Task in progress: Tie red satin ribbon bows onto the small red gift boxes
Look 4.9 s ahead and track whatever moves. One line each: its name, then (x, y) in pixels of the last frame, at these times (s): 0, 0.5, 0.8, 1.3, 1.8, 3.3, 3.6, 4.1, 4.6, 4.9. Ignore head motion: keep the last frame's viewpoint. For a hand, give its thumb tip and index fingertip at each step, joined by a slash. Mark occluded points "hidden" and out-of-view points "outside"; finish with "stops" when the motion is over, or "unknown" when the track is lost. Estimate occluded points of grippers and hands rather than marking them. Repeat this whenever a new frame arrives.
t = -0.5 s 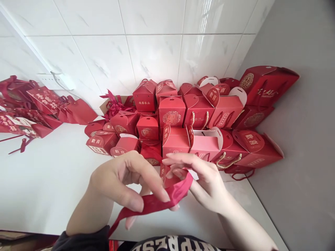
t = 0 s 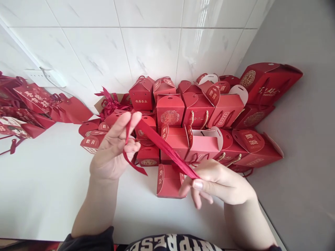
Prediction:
red satin ribbon: (163, 146) (166, 193) (172, 190) (184, 194) (185, 185) (199, 192) stops
left hand: (123, 139)/(122, 117) (147, 190)/(151, 197) (168, 186)/(175, 175) (178, 189)/(183, 174) (168, 184)/(169, 177) (178, 174)/(180, 175) (177, 173)/(179, 177) stops
right hand: (194, 185)/(181, 199) (209, 182)/(189, 164) (177, 176)/(166, 164) (187, 182)/(179, 171) (207, 189)/(211, 204) (200, 176)/(207, 187) stops

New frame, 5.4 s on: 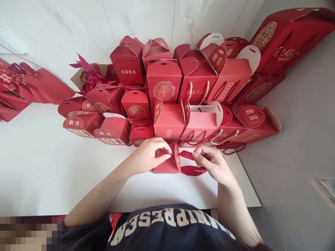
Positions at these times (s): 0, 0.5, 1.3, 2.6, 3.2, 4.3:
red satin ribbon: (191, 168) (191, 168) (188, 166) (171, 153) (157, 153) (158, 154)
left hand: (168, 155)/(171, 156) (168, 155)/(170, 156) (169, 156)/(167, 160) (150, 159)/(151, 150) (135, 149)/(135, 160) (60, 142)/(66, 150)
right hand: (193, 153)/(198, 162) (192, 153)/(197, 161) (183, 153)/(182, 153) (161, 153)/(158, 149) (167, 151)/(164, 148) (215, 149)/(216, 150)

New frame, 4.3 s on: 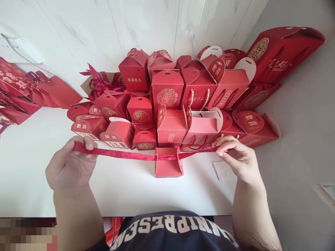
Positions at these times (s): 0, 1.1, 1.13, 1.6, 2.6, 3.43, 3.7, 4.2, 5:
small red gift box with rounded flaps: (169, 162) (169, 162) (169, 162) (169, 162) (169, 162) (169, 162) (169, 162) (175, 167) (179, 168)
red satin ribbon: (162, 157) (172, 144) (172, 143) (166, 149) (168, 147) (169, 148) (183, 131) (192, 139) (193, 141)
left hand: (73, 143)/(78, 151) (174, 134)/(177, 130) (174, 133)/(178, 128) (174, 132)/(173, 127) (180, 132)/(169, 125) (181, 136)/(178, 121) (185, 149)/(186, 144) (184, 175)/(182, 156) (175, 165)/(183, 160)
right hand: (217, 153)/(218, 154) (184, 146)/(171, 142) (184, 146)/(171, 143) (184, 145)/(174, 144) (182, 128)/(185, 131) (183, 127)/(185, 130) (196, 105)/(200, 112) (214, 112)/(212, 120) (203, 117)/(209, 125)

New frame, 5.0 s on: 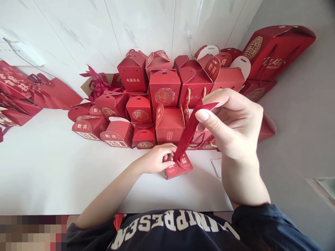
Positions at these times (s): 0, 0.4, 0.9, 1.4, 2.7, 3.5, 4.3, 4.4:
red satin ribbon: (187, 136) (188, 138) (190, 139) (187, 143) (187, 140) (179, 147) stops
left hand: (173, 163)/(181, 157) (178, 166)/(184, 159) (181, 166)/(181, 163) (183, 168)/(178, 167) (181, 161)/(181, 160) (180, 163)/(178, 161) (178, 158)/(176, 158) (178, 157)/(176, 156)
right hand: (195, 112)/(202, 121) (197, 114)/(204, 124) (209, 110)/(210, 115) (187, 162)/(186, 165) (178, 149)/(185, 159) (182, 150)/(178, 153) (190, 171)/(189, 178) (190, 174)/(188, 183)

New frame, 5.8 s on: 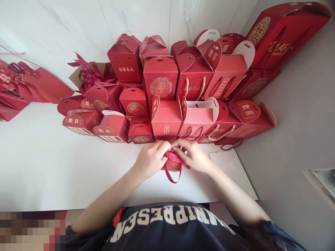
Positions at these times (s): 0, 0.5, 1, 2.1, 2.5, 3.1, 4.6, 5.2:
red satin ribbon: (173, 160) (173, 162) (173, 163) (174, 166) (170, 166) (168, 163) (169, 162) (167, 164)
left hand: (162, 153)/(168, 152) (162, 152)/(168, 154) (163, 152)/(167, 155) (161, 152)/(168, 155) (163, 152)/(168, 156) (162, 151)/(168, 155) (163, 152)/(169, 156) (167, 155)/(172, 160)
right hand: (176, 149)/(170, 149) (174, 150)/(170, 151) (178, 152)/(172, 147) (181, 157)/(178, 149) (175, 154)/(175, 146) (187, 147)/(182, 143) (176, 157)/(183, 157) (177, 154)/(176, 148)

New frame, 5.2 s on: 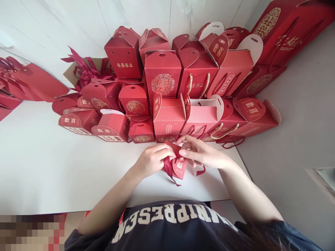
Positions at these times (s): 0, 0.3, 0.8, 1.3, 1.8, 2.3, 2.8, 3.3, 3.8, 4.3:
small red gift box with rounded flaps: (175, 161) (175, 160) (174, 159) (169, 160) (169, 159) (169, 161) stops
red satin ribbon: (170, 165) (168, 162) (169, 157) (164, 155) (166, 156) (166, 158) (168, 155) (168, 157) stops
left hand: (169, 155)/(175, 159) (169, 156)/(173, 153) (158, 155)/(157, 154) (139, 151)/(137, 149) (139, 148)/(141, 146) (163, 154)/(153, 165) (163, 152)/(160, 158) (161, 160)/(162, 159) (160, 150)/(148, 160) (164, 157)/(152, 163)
right hand: (180, 153)/(178, 147) (178, 151)/(176, 146) (185, 150)/(182, 147) (185, 151)/(184, 148) (181, 153)/(182, 151) (170, 158)/(169, 158) (178, 154)/(177, 153) (177, 153)/(179, 153) (179, 153)/(177, 151) (176, 155)/(175, 155)

